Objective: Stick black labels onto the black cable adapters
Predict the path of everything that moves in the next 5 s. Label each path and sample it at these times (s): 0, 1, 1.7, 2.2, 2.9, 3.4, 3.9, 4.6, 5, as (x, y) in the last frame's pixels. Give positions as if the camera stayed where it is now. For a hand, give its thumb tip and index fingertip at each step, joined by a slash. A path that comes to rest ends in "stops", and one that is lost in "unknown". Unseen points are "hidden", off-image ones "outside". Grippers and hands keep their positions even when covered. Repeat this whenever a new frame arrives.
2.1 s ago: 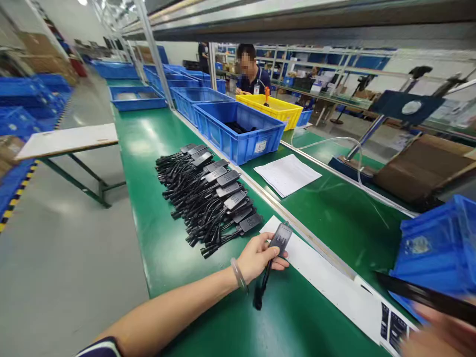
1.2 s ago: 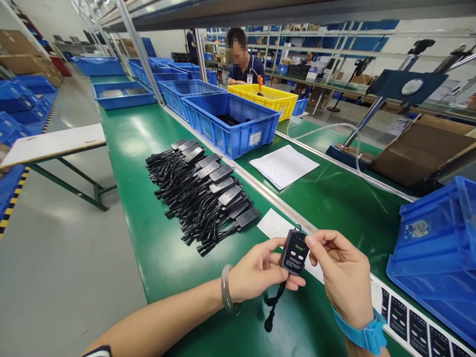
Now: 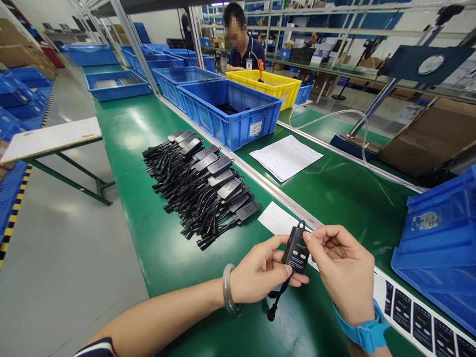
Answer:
black cable adapter: (295, 252) (280, 237) outside hidden hidden hidden hidden hidden hidden
black printed label: (298, 251) (281, 236) hidden hidden hidden hidden hidden hidden hidden
white sheet of black labels: (428, 328) (428, 328) (428, 328) (428, 328) (428, 328) (425, 316) (428, 323) (350, 325) (308, 319)
left hand: (306, 267)/(305, 244) (285, 235)/(287, 224) (300, 266)/(304, 248) (280, 254)/(294, 238) (281, 253)/(296, 241) (278, 252)/(294, 244) (280, 258)/(296, 253) (277, 299)/(265, 289) (244, 309)/(243, 294)
right hand: (306, 234)/(312, 239) (284, 238)/(282, 213) outside (370, 261)/(371, 260) outside (372, 304)/(378, 267) (377, 300)/(386, 273) (284, 290)/(284, 305) (253, 294)/(251, 306)

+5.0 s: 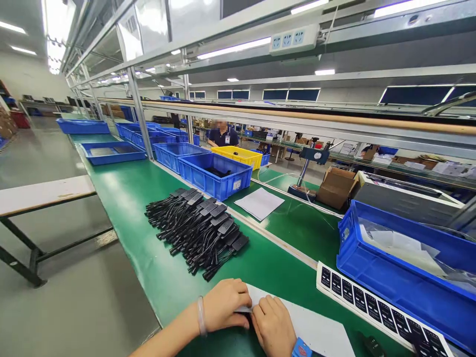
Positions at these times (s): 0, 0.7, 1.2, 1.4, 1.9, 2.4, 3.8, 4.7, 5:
white sheet of black labels: (297, 320) (291, 323) (295, 330) (288, 345) (284, 326) (282, 317) (291, 321) (289, 327) (283, 321)
left hand: (250, 319)/(248, 308) (243, 305)/(245, 305) (249, 320)/(248, 308) (257, 321)/(251, 313) (277, 332)/(269, 316) (274, 327)/(262, 318) (310, 346)/(304, 333) (263, 308)/(264, 303) (242, 300)/(246, 293)
right hand: (255, 307)/(255, 320) (259, 314)/(256, 321) (262, 312)/(257, 317) (260, 318)/(258, 324) (274, 321)/(273, 330) (290, 335)/(290, 339) (330, 350)/(325, 351) (331, 353)/outside outside

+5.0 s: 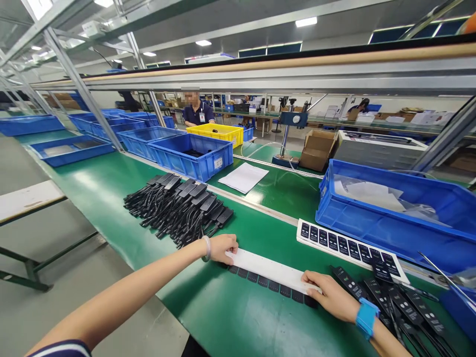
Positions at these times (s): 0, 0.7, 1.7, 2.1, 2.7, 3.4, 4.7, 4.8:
white sheet of black labels: (269, 272) (276, 238) (269, 209) stops
black cable adapter: (225, 215) hidden (229, 213) (249, 229) (262, 235) (263, 235) (259, 234) (259, 234)
black printed label: hidden hidden (298, 211) (280, 223) (270, 232) (265, 235) (259, 233) (259, 233)
left hand: (230, 263)/(234, 257) (240, 227)/(236, 215) (227, 218)/(226, 208) (253, 218)/(254, 233) (270, 246)/(270, 228) (269, 241)/(272, 227) (256, 224)/(266, 228) (258, 226)/(266, 228)
right hand: (310, 289)/(307, 291) (330, 239)/(326, 239) (306, 205)/(306, 206) (286, 215)/(285, 216) (271, 223)/(272, 223) (266, 229)/(267, 228) (255, 244)/(259, 221) (255, 241)/(260, 220)

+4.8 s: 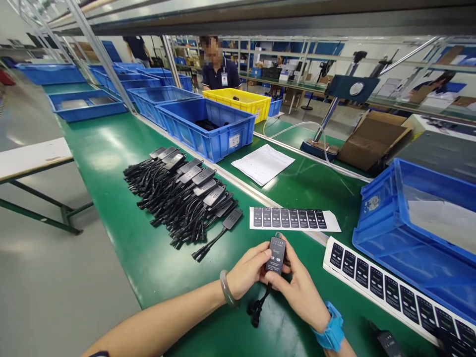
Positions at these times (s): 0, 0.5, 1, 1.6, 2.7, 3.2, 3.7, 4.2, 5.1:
black cable adapter: (275, 257) (277, 254) outside hidden hidden hidden hidden hidden hidden
black cable adapter: (232, 218) (232, 218) (232, 218) (232, 218) (268, 245) (271, 250) (272, 251) (272, 251) (266, 236)
black printed label: hidden hidden hidden (323, 225) (273, 246) (274, 248) (275, 249) (274, 250) (266, 234)
left hand: (276, 249)/(286, 249) (273, 248)/(284, 242) (273, 250)/(275, 224) (271, 253)/(272, 230) (275, 268)/(276, 240) (276, 265)/(281, 241) (278, 267)/(283, 242) (278, 268)/(281, 245) (264, 237)/(267, 232)
right hand: (269, 269)/(278, 234) (275, 260)/(280, 235) outside/(427, 329) (329, 210)/(331, 216) (283, 233)/(283, 235) (279, 234)/(280, 236) (281, 235)/(281, 237) (282, 234)/(289, 224) (264, 240)/(270, 221)

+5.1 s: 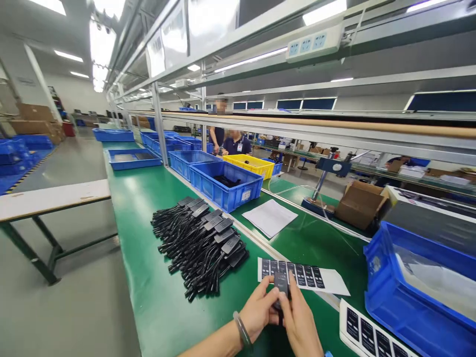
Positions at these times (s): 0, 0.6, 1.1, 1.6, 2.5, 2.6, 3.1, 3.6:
white sheet of black labels: (302, 277) (302, 277) (289, 280) (291, 275) stops
black cable adapter: (281, 288) outside hidden hidden hidden hidden hidden hidden
black cable adapter: (237, 257) (237, 257) (237, 257) (239, 251) (280, 291) (283, 295) (285, 298) (287, 299)
black printed label: hidden hidden (314, 287) (342, 269) (299, 287) (295, 291) (288, 296) (288, 297)
left hand: (281, 286)/(282, 284) (276, 315)/(281, 290) (275, 307)/(272, 281) (235, 254)/(234, 246) (287, 305)/(285, 290) (288, 316)/(288, 291) (292, 316)/(293, 291) (293, 312)/(294, 292)
right hand: (280, 293)/(283, 273) outside (315, 272)/(312, 276) (356, 270)/(358, 272) (308, 274)/(306, 278) (302, 276)/(301, 280) (292, 281)/(291, 286) (292, 282)/(291, 286)

